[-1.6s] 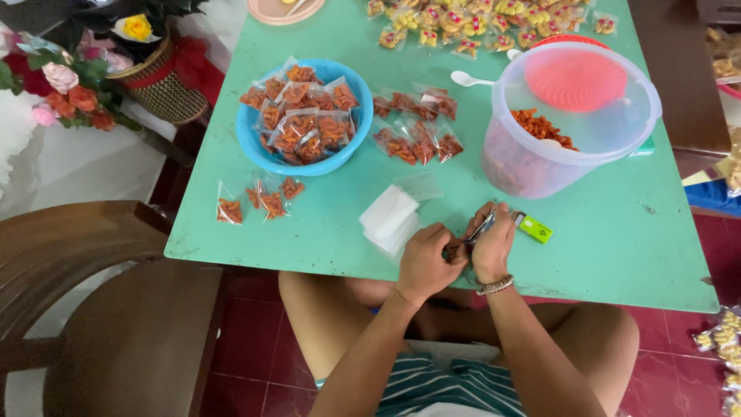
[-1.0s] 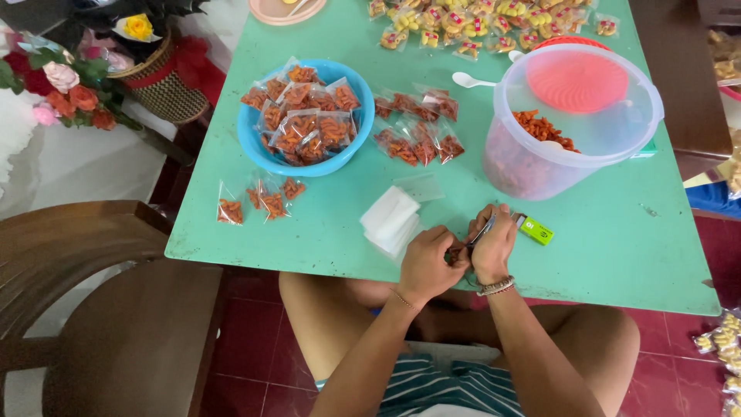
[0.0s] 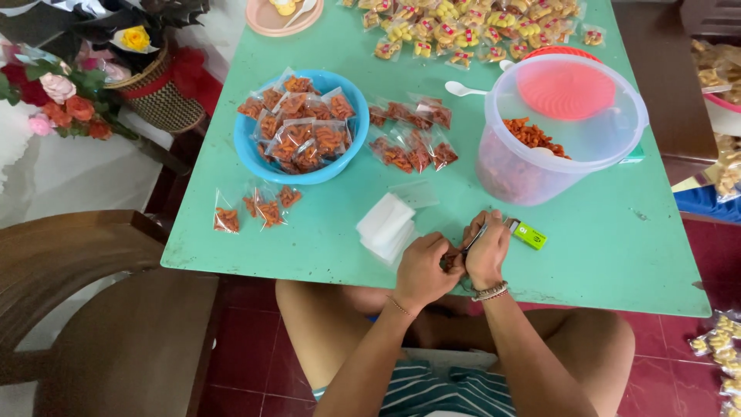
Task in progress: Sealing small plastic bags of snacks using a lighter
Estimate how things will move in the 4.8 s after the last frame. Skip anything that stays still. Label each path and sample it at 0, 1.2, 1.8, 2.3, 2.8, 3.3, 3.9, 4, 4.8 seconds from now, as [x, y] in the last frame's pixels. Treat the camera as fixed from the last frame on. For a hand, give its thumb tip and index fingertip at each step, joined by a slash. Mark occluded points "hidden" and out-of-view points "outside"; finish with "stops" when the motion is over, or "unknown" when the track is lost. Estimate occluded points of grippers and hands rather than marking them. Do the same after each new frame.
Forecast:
small metal stapler: [475, 237] [475, 236] [473, 237] [492, 228] stops
small clear bag of orange snacks: [449, 261] [451, 261] [450, 262] [462, 251] [460, 251] [461, 259] stops
left hand: [456, 257]/[445, 262] [458, 258]/[447, 263] [460, 260]/[447, 264] [463, 259]/[462, 232] [463, 256]/[465, 230] [461, 259]/[468, 246] [465, 262]/[470, 253] stops
right hand: [497, 210]/[473, 236] [495, 212]/[470, 238] [494, 210]/[472, 238] [526, 205]/[496, 225] [526, 207]/[496, 225] [521, 206]/[489, 223] [525, 206]/[493, 225] stops

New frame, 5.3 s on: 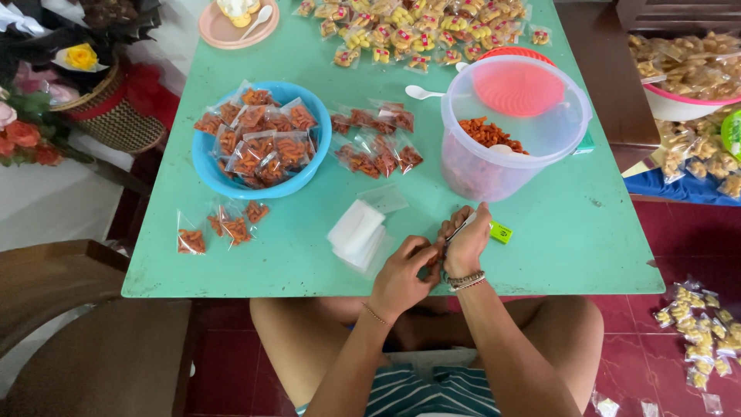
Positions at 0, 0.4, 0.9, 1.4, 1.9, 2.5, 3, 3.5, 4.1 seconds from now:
small metal stapler: [459, 229] [458, 231] [458, 234] [453, 235] [447, 235] [443, 237] [438, 238] [450, 234] [450, 238]
small clear bag of orange snacks: [432, 262] [432, 264] [405, 231] [241, 133] hidden hidden hidden hidden hidden
small clear bag of orange snacks: [236, 229] [236, 229] [236, 229] [236, 229] [233, 231] [228, 233] [311, 242] [411, 243] [423, 249]
left hand: [435, 263]/[439, 254] [435, 263]/[441, 253] [401, 241]/[402, 211] [262, 146]/[245, 132] [202, 175]/[192, 167] [239, 229]/[225, 225] [332, 236]/[320, 230] [429, 245]/[419, 227] [419, 244]/[421, 238]
right hand: [485, 201]/[460, 225] [485, 202]/[460, 227] [489, 210]/[458, 226] [480, 207]/[455, 226] [473, 207]/[449, 227] [467, 208]/[444, 230] [442, 212]/[427, 232] [428, 231]/[428, 226] [427, 234]/[429, 232]

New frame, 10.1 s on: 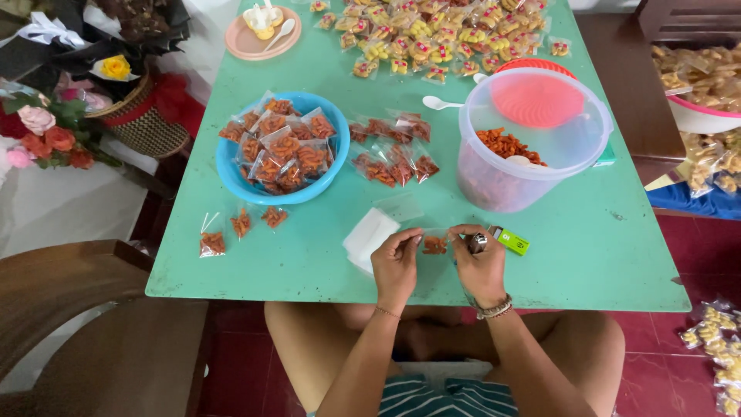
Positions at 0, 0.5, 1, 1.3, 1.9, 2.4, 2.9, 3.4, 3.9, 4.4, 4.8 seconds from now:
small clear bag of orange snacks: [434, 243] [433, 242] [437, 242] [439, 243] [441, 251] [445, 258] [440, 257] [440, 265] [447, 267] stops
left hand: [417, 238]/[422, 230] [417, 236]/[419, 229] [421, 237]/[425, 229] [422, 239]/[428, 234] [427, 244]/[431, 241] [443, 254]/[443, 246] [440, 254]/[440, 257] [444, 258]/[440, 262] [448, 261]/[442, 266] [450, 263]/[444, 269] [454, 262]/[441, 271]
right hand: [453, 237]/[449, 234] [450, 239]/[448, 229] [454, 240]/[453, 229] [456, 239]/[453, 235] [460, 248]/[454, 241] [460, 249]/[457, 243] [470, 236]/[459, 239] [498, 214]/[478, 236] [502, 222]/[471, 241] stops

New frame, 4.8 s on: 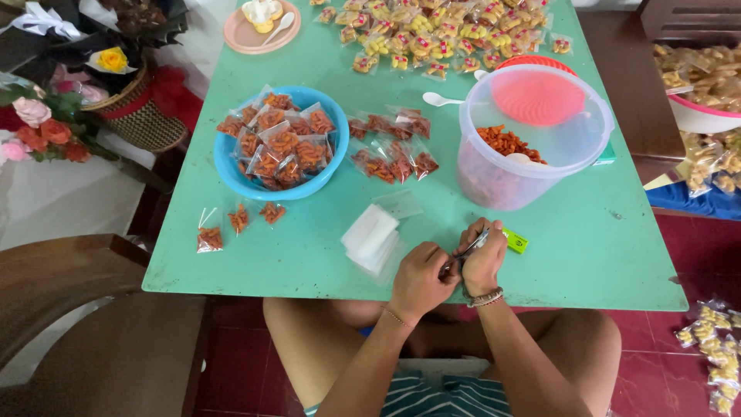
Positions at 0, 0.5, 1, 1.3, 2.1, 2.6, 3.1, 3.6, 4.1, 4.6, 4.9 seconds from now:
small metal stapler: [475, 244] [475, 245] [475, 245] [476, 246] [489, 245] stops
left hand: [454, 261]/[441, 269] [458, 261]/[441, 272] [454, 262]/[440, 274] [456, 262]/[441, 274] [465, 270]/[461, 252] [459, 263]/[468, 252] [461, 264]/[470, 255] [461, 265]/[469, 253] [461, 266]/[473, 257] [459, 266]/[471, 253] [461, 266]/[468, 253]
right hand: [501, 219]/[469, 241] [500, 220]/[472, 244] [499, 220]/[471, 245] [498, 221]/[473, 245] [525, 220]/[492, 241] [529, 221]/[496, 241] [527, 221]/[495, 241] [526, 221]/[495, 242] [524, 221]/[492, 241] stops

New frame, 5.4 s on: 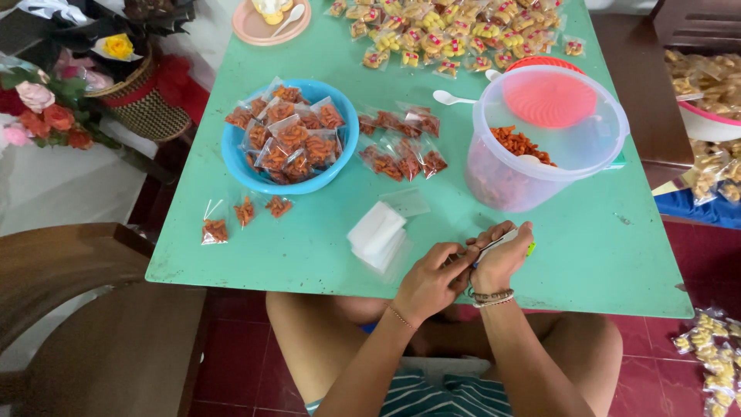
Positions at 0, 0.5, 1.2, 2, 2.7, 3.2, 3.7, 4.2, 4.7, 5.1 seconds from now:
small metal stapler: [494, 246] [491, 244] [494, 245] [494, 248] [493, 248] [493, 247] [493, 248] [493, 247] [496, 245] [477, 249]
small clear bag of orange snacks: [459, 275] [458, 270] [458, 272] [461, 270] [461, 270] [461, 269] [461, 270] [461, 270] [467, 275] [288, 132]
left hand: [467, 267]/[473, 257] [462, 264]/[472, 248] [465, 265]/[475, 253] [468, 267]/[474, 250] [467, 267]/[474, 251] [468, 268]/[473, 252] [469, 270]/[470, 256] [469, 270]/[470, 257] [463, 267]/[477, 252] [375, 218]/[377, 207]
right hand: [532, 223]/[498, 240] [527, 219]/[493, 237] [530, 219]/[497, 238] [529, 221]/[498, 242] [530, 221]/[499, 243] [528, 222]/[498, 244] [528, 222]/[498, 244] [528, 222]/[498, 244] [527, 218]/[496, 237] [506, 222]/[475, 241]

